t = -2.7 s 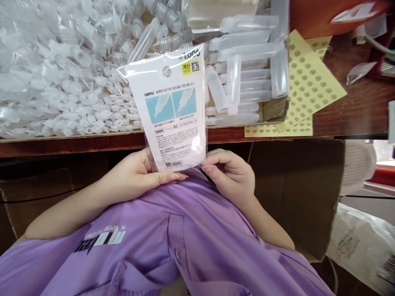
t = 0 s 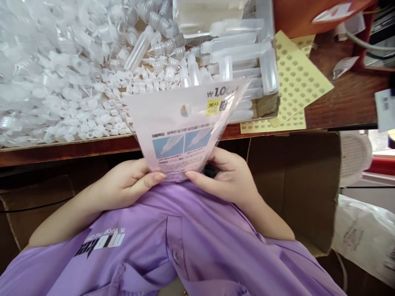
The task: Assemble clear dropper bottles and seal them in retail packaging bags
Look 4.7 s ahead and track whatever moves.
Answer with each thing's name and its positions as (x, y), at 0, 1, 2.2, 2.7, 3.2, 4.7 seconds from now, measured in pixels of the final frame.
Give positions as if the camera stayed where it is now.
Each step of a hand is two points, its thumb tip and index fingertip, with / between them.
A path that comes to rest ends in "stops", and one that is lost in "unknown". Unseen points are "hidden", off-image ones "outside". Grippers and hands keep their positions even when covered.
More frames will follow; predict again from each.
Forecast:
clear retail bag with printed card: (180, 136) (196, 138) hidden hidden hidden hidden
pair of translucent dropper bottles: hidden hidden (189, 91) (189, 91) (185, 99) (140, 145)
left hand: (167, 176)/(180, 177) (156, 168)/(178, 168) unknown
right hand: (184, 173)/(190, 168) (205, 189)/(207, 192) unknown

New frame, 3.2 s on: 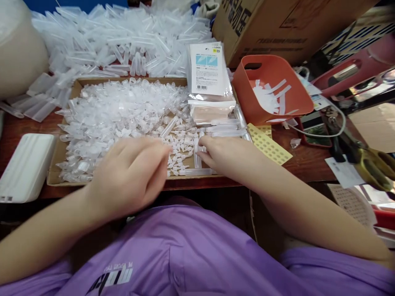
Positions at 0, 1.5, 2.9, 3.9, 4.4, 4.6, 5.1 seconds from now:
pair of translucent dropper bottles: (199, 155) (173, 188) (185, 203) (181, 206) (181, 201) (183, 199) (188, 202)
white dropper nozzle: hidden hidden hidden hidden (187, 169) (187, 184) (195, 192)
right hand: (201, 150)/(203, 149) (167, 173)/(171, 163) (207, 184)/(201, 196) (192, 159)/(189, 164) (188, 170)/(188, 170) (191, 185)/(194, 181) (196, 189)/(196, 195)

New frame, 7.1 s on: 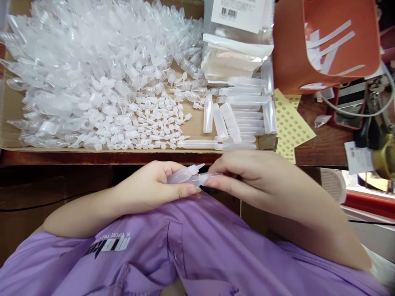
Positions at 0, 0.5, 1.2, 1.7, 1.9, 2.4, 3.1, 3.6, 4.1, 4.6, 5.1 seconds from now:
pair of translucent dropper bottles: (181, 177) (178, 175) (169, 175) (171, 175) (174, 177) (178, 182) (182, 185) (183, 190) (186, 187) (211, 151) (249, 155)
white dropper nozzle: (197, 168) (193, 165) (187, 165) (185, 166) (188, 168) hidden hidden hidden hidden hidden hidden
clear pointed bottle cap: (207, 178) (205, 174) (198, 173) (196, 173) (199, 176) hidden hidden hidden hidden (226, 115) (283, 133)
clear pointed bottle cap: hidden hidden hidden (198, 97) (200, 151) (195, 176) (199, 181) (201, 182) (204, 183) (204, 115) (250, 116)
clear retail bag with printed card: (238, 14) (238, 14) (238, 14) (238, 14) (238, 14) (238, 14) (238, 14) (238, 14) (238, 14) (238, 14) outside
left hand: (205, 189)/(200, 186) (200, 186)/(195, 182) (186, 181)/(189, 179) (192, 187)/(191, 185) (194, 188)/(189, 191) (200, 195)/(197, 193) (201, 196)/(195, 195) (200, 195)/(195, 199) (209, 196)/(197, 202) unknown
right hand: (204, 178)/(206, 180) (199, 174)/(199, 175) (193, 151)/(196, 165) (194, 101)/(199, 98) (201, 150)/(194, 147) (187, 185)/(193, 176) (192, 189)/(195, 177) (193, 186)/(199, 180) (204, 189)/(199, 177) (229, 195)/(196, 186) (239, 173)/(209, 181)

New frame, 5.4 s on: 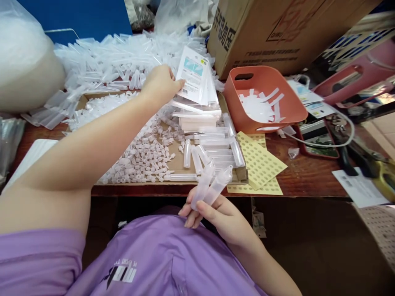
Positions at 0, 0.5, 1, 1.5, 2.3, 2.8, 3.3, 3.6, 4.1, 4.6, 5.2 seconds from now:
pair of translucent dropper bottles: (209, 189) (184, 203) (181, 203) (171, 200) (171, 205) (174, 205) hidden hidden hidden hidden hidden
clear pointed bottle cap: (226, 175) (189, 185) hidden hidden hidden hidden hidden hidden hidden hidden hidden
clear pointed bottle cap: (209, 170) (177, 186) hidden hidden hidden hidden hidden hidden hidden hidden hidden
clear retail bag with printed card: (193, 76) (175, 125) (177, 152) (172, 152) (177, 163) (178, 169) (188, 176) (178, 179) (179, 181) (183, 176) (192, 159)
white adhesive backing strip: hidden hidden hidden hidden hidden (185, 218) (179, 231) hidden hidden hidden hidden
left hand: (189, 83)/(177, 84) (158, 150)/(170, 141) (159, 164)/(172, 164) (165, 176)/(172, 163) (170, 212)/(180, 173) (171, 222)/(185, 173) (181, 232)/(198, 181) (179, 186)/(186, 172) (178, 199)/(186, 179) (177, 198)/(186, 186) (181, 204)/(194, 190)
right hand: (194, 202)/(186, 205) (176, 227)/(175, 229) (178, 216)/(171, 224) (191, 227)/(192, 211) (186, 196)/(176, 183) (174, 223)/(179, 180) (193, 198)/(185, 182) (189, 205)/(179, 188) (193, 205)/(181, 188) (186, 219)/(180, 195) (172, 235)/(167, 233)

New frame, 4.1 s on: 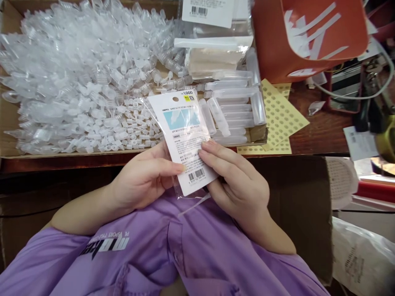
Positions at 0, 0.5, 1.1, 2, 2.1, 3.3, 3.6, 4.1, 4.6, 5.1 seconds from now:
clear retail bag with printed card: (186, 144) (191, 138) (204, 116) (186, 105) (188, 104) (198, 147) (198, 147) (199, 148) (201, 143) (202, 140)
white adhesive backing strip: hidden hidden hidden (199, 193) (232, 208) hidden hidden hidden hidden hidden
left hand: (193, 165)/(200, 140) (192, 164)/(207, 147) (196, 171)/(214, 153) (185, 149)/(197, 133) (177, 150)/(190, 133) (188, 178)/(198, 173) (188, 178)/(198, 170) (192, 178)/(201, 168) (191, 177)/(196, 179) (183, 170)/(193, 173)
right hand: (205, 169)/(195, 152) (196, 184)/(196, 160) (184, 203)/(178, 202) (205, 210)/(205, 217) (232, 222)/(234, 229) unknown

